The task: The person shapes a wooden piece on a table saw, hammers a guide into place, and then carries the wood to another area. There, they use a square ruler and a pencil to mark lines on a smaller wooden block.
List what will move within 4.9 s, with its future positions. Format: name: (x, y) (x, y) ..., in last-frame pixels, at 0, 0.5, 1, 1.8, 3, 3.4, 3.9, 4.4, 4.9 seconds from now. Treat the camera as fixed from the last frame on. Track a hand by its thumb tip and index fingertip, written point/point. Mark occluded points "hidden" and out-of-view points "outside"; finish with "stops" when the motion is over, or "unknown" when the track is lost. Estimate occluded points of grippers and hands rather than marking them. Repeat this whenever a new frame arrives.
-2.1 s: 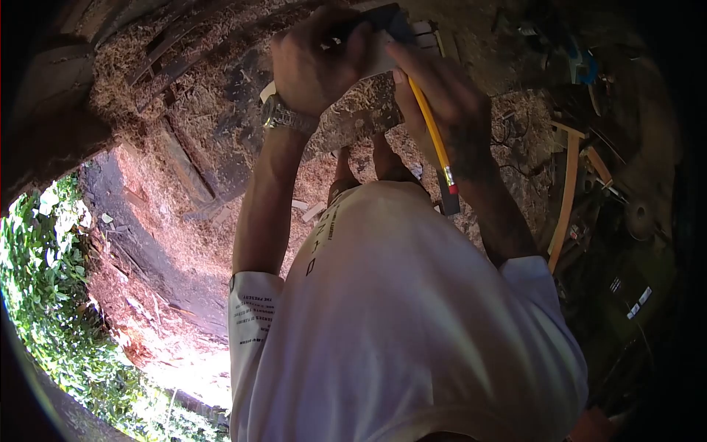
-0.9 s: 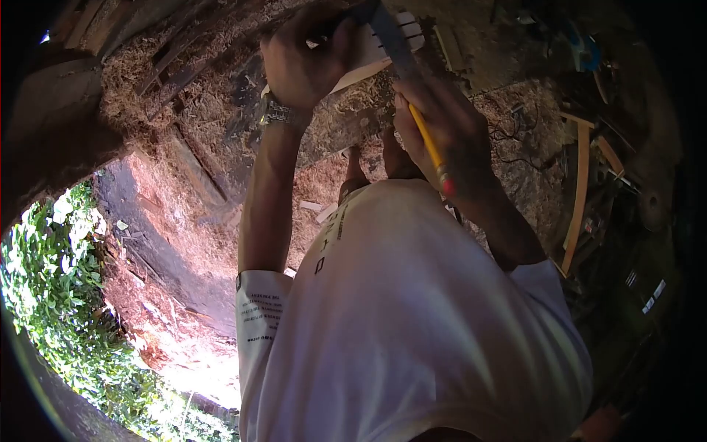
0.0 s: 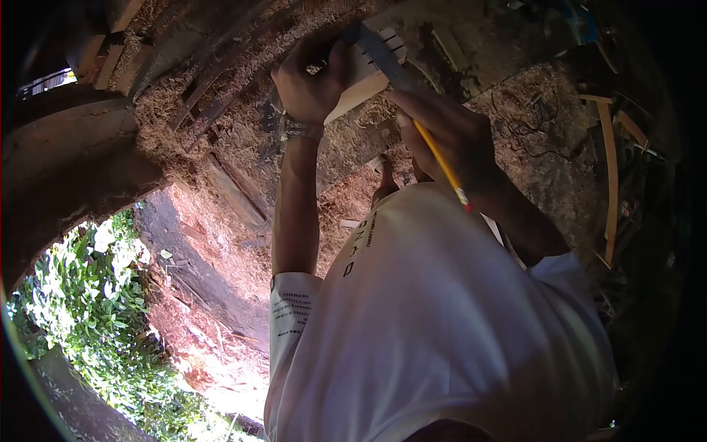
yellow pencil: (436, 155) (413, 88) (405, 87) (420, 84) (411, 126) (411, 121) (394, 127) (407, 133) (451, 135)
metal square ruler: (393, 72) (399, 91) (390, 94) (393, 86) (375, 54) (374, 57) (363, 57) (376, 66) (386, 73)
pale slotted wooden block: (360, 82) (355, 81) (343, 79) (355, 71) (352, 68) (361, 79) (345, 79) stops
left hand: (344, 42)/(335, 34) (333, 40)/(330, 32) (360, 78)/(325, 24) (361, 68)/(345, 22) (367, 71)/(342, 33) (378, 81)/(345, 45) (365, 80)/(321, 45) stops
right hand: (406, 118)/(405, 104) (424, 112)/(420, 118) (407, 117)/(409, 122) (418, 114)/(418, 123) (383, 96)/(370, 77) (384, 93)/(373, 75) (364, 104)/(360, 80) (371, 106)/(364, 82) (409, 106)/(398, 88)

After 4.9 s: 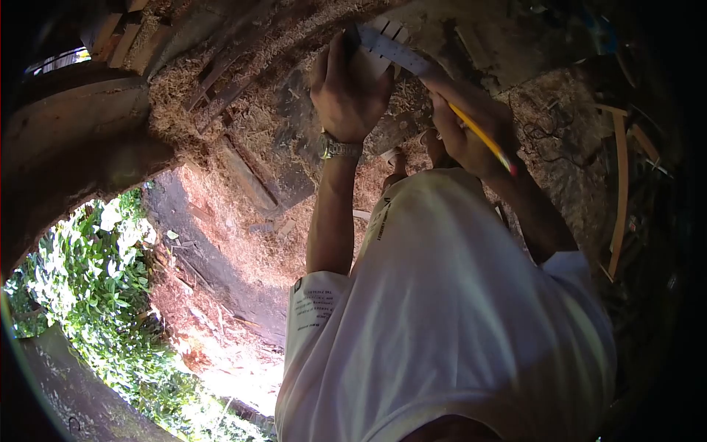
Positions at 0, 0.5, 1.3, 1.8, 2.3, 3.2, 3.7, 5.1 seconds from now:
yellow pencil: (477, 130) (557, 103) (473, 58) (468, 69) (377, 61) (371, 54) (371, 55) (460, 147)
metal square ruler: (415, 64) (428, 79) (468, 67) (456, 49) (456, 58) stops
pale slotted wooden block: (376, 66) (380, 70) (360, 118) (370, 124) (362, 99) (353, 78) (354, 79) (382, 117)
left hand: (388, 66)/(346, 30) (392, 69)/(348, 33) (365, 114)/(326, 121) (361, 92)/(338, 91) (354, 78)/(340, 67) (348, 73)/(340, 68) (348, 73)/(340, 68) (349, 61)/(345, 61)
right hand: (438, 98)/(429, 79) (502, 78)/(477, 69) (466, 78)/(474, 76) (464, 74)/(470, 72) (361, 62)/(360, 60) (359, 64)/(358, 58) (359, 64)/(360, 60) (454, 151)/(447, 157)

